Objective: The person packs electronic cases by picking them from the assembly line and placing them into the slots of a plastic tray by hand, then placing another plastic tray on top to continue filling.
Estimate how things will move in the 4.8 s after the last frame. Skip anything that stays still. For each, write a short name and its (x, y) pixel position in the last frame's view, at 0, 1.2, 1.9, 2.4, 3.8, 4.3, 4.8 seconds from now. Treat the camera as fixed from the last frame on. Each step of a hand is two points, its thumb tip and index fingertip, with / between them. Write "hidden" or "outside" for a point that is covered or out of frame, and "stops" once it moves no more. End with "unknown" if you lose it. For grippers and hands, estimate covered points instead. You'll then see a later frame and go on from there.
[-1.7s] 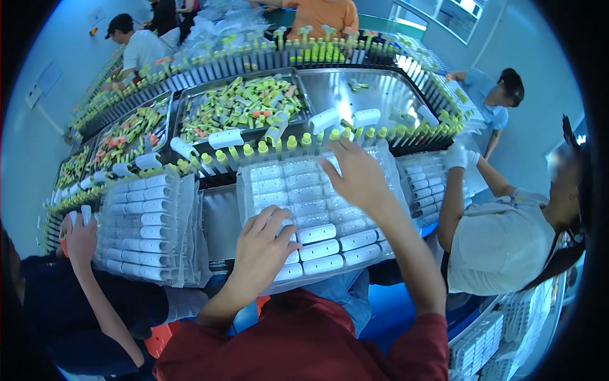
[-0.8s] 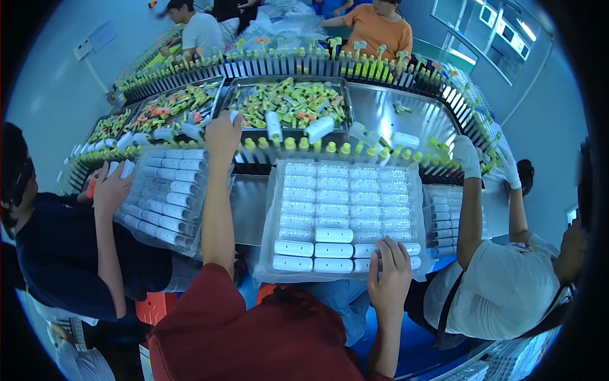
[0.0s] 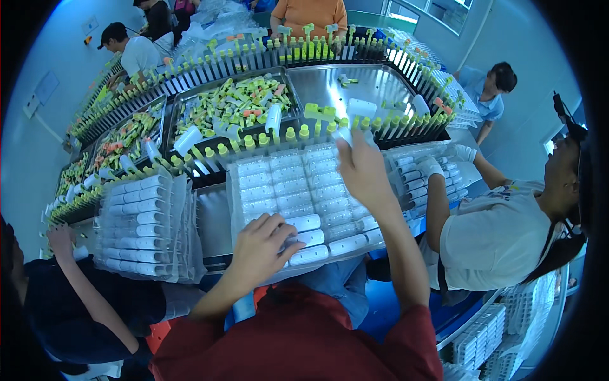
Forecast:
white electronic case: (343, 136) (195, 135) hidden hidden hidden hidden hidden
white electronic case: (303, 224) hidden (229, 148) (189, 139) hidden hidden hidden
white electronic case: (368, 223) (368, 223) (368, 223) (365, 223) (301, 111) hidden hidden
white electronic case: (269, 248) (269, 248) (269, 248) (269, 248) (258, 242) (267, 159) (308, 109)
left hand: (301, 245)/(291, 236) (309, 247)/(305, 223) (215, 165)/(221, 146) (183, 148)/(184, 130) (252, 245)/(253, 225) (274, 158)/(277, 151) (316, 113)/(303, 112)
right hand: (338, 141)/(346, 137) (194, 144)/(198, 133) (351, 188)/(350, 185) (380, 220)/(380, 216) (296, 104)/(313, 111) (274, 189)/(277, 161) (297, 244)/(304, 230)

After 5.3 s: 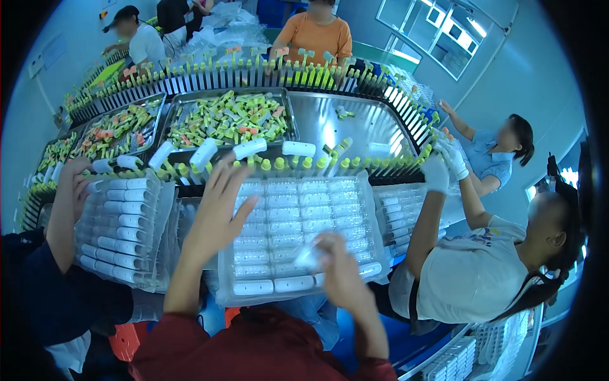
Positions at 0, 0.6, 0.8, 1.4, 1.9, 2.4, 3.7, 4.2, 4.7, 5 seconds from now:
white electronic case: (309, 257) (274, 146) (253, 140) hidden hidden hidden hidden hidden hidden hidden
white electronic case: (253, 288) (253, 287) (255, 286) (266, 231) (247, 136) hidden hidden hidden hidden hidden
white electronic case: (293, 284) (293, 284) (293, 284) (289, 284) (292, 286) (292, 279) (245, 150) hidden hidden hidden
white electronic case: (324, 279) (324, 279) (324, 279) (324, 279) (324, 279) (324, 279) hidden (338, 277) (257, 143) (213, 140)
left hand: (253, 199)/(250, 171) (264, 302)/(259, 287) (261, 306)/(263, 287) (257, 244)/(270, 216) (247, 142)/(245, 132) (220, 187)/(219, 179) (315, 295)/(316, 286) (331, 283)/(332, 267) (246, 142)/(265, 137) (210, 142)/(214, 130)
right hand: (315, 258)/(318, 239) (274, 155)/(278, 142) (246, 153)/(262, 136) (272, 297)/(278, 284) (282, 298)/(286, 282) (270, 286)/(277, 280) (243, 169)/(256, 166) (365, 266)/(366, 264) (351, 271)/(363, 262) (353, 271)/(364, 264)

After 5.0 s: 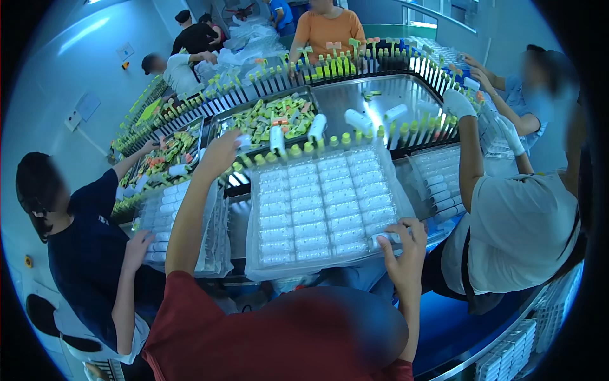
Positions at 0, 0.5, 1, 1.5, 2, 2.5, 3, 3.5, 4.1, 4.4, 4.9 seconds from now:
clear plastic tray: (324, 208) (324, 208) (324, 208) (324, 208) (324, 208) (324, 208) (321, 209) (310, 188) (366, 277) (351, 270) (344, 284)
white electronic case: (242, 142) (209, 155) hidden hidden hidden hidden hidden hidden hidden hidden hidden
white electronic case: (386, 240) (387, 241) (379, 236) (423, 103) hidden hidden hidden hidden hidden hidden hidden
white electronic case: hidden hidden hidden hidden hidden hidden hidden hidden (279, 177) (275, 173) (246, 142)
left hand: (239, 143)/(241, 133) (225, 173)/(213, 155) (311, 238)/(305, 205) (318, 241)/(306, 202) (318, 242)/(305, 204) (291, 238)/(272, 201) (253, 209)/(251, 207) (209, 189)/(220, 185) (287, 179)/(282, 173) (282, 173)/(272, 168) (250, 137)/(240, 146)
right hand: (379, 240)/(391, 231) (380, 246)/(387, 232) (385, 239)/(378, 232) (415, 108)/(421, 100) (365, 103)/(384, 98) (379, 156)/(396, 158) (395, 184)/(400, 186) (416, 182)/(416, 177) (421, 296)/(421, 292) (393, 295)/(395, 289) (401, 303)/(397, 302)

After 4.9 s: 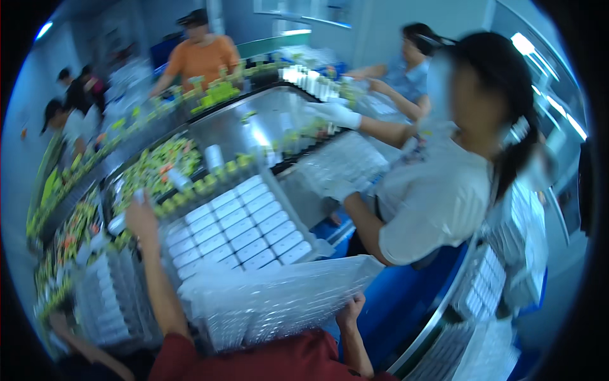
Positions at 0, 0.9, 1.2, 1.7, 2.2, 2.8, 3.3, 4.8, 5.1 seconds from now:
clear plastic tray: (281, 300) (464, 243) (511, 321) (492, 322) (494, 315) (493, 310) hidden hidden hidden
white electronic case: (178, 237) hidden hidden (180, 231) (178, 224) (196, 219) (193, 222) (190, 162) (169, 174)
left hand: (142, 191)/(136, 203) (162, 217)/(156, 215) (173, 226)/(165, 213) (187, 231)/(178, 225) (170, 216)/(179, 218) (194, 209)/(203, 214) (187, 212)/(197, 216) (200, 165)/(189, 165) (179, 176)/(169, 177)
right hand: (343, 292)/(340, 293) (460, 315)/(465, 305) (473, 354)/(480, 346) (480, 344)/(481, 342) (466, 325)/(469, 318) (315, 298)/(336, 284) (309, 294)/(332, 284) (261, 235)/(262, 214) (260, 229)/(259, 210)

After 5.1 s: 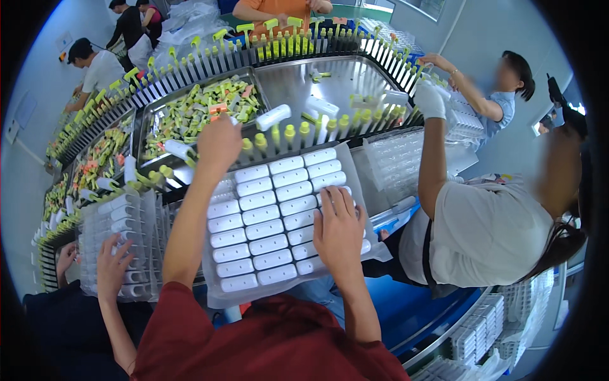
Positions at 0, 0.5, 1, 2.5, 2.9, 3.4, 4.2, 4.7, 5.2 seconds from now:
white electronic case: (335, 195) (331, 188) (271, 111) hidden hidden hidden hidden hidden hidden
white electronic case: (224, 209) (224, 209) (228, 209) (211, 129) (191, 133) (166, 179) hidden hidden hidden
white electronic case: (320, 156) (320, 156) hidden (319, 160) (319, 159) (315, 158) (253, 164) (261, 171) (331, 99)
white electronic case: (226, 224) (226, 224) (226, 224) (226, 224) (226, 224) (226, 224) (223, 211) (232, 219) (225, 213)
left hand: (239, 125)/(226, 124) (218, 203)/(215, 189) (235, 218)/(227, 206) (224, 126)/(212, 129) (202, 133)/(191, 143) (175, 181)/(159, 167) (238, 210)/(230, 205) (246, 217)/(240, 213) (233, 214)/(229, 202)
right hand: (319, 214)/(325, 193) (324, 191)/(325, 182) (260, 108)/(280, 111) (312, 167)/(315, 154) (315, 166)/(317, 153) (310, 164)/(313, 153) (248, 168)/(255, 152) (252, 177)/(260, 155) (321, 95)/(337, 102)

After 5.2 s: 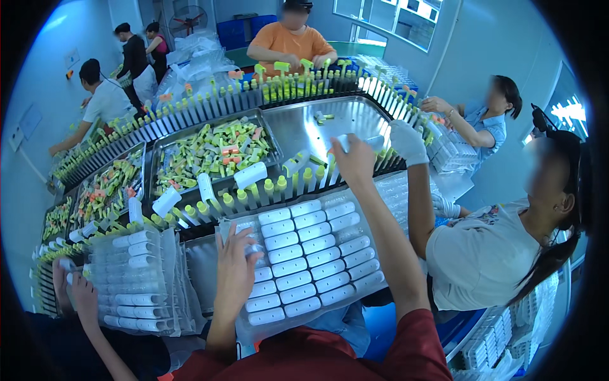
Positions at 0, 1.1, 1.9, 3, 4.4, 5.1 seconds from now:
white electronic case: (252, 251) (192, 182) hidden hidden hidden hidden
white electronic case: (305, 208) (303, 204) (390, 153) (269, 167) (310, 151) hidden
white electronic case: (261, 274) (261, 274) (264, 269) (290, 238) hidden hidden
white electronic case: (274, 216) (274, 216) (274, 216) hidden (284, 211) (283, 146)
left hand: (257, 252)/(253, 241) (195, 181)/(188, 180) (272, 269)/(266, 257) (280, 235)/(289, 225) (285, 218)/(276, 211) (294, 148)/(277, 153)
right hand: (332, 139)/(346, 145) (291, 215)/(295, 205) (387, 150)/(389, 154) (266, 192)/(272, 172) (308, 161)/(316, 142) (336, 220)/(342, 209)

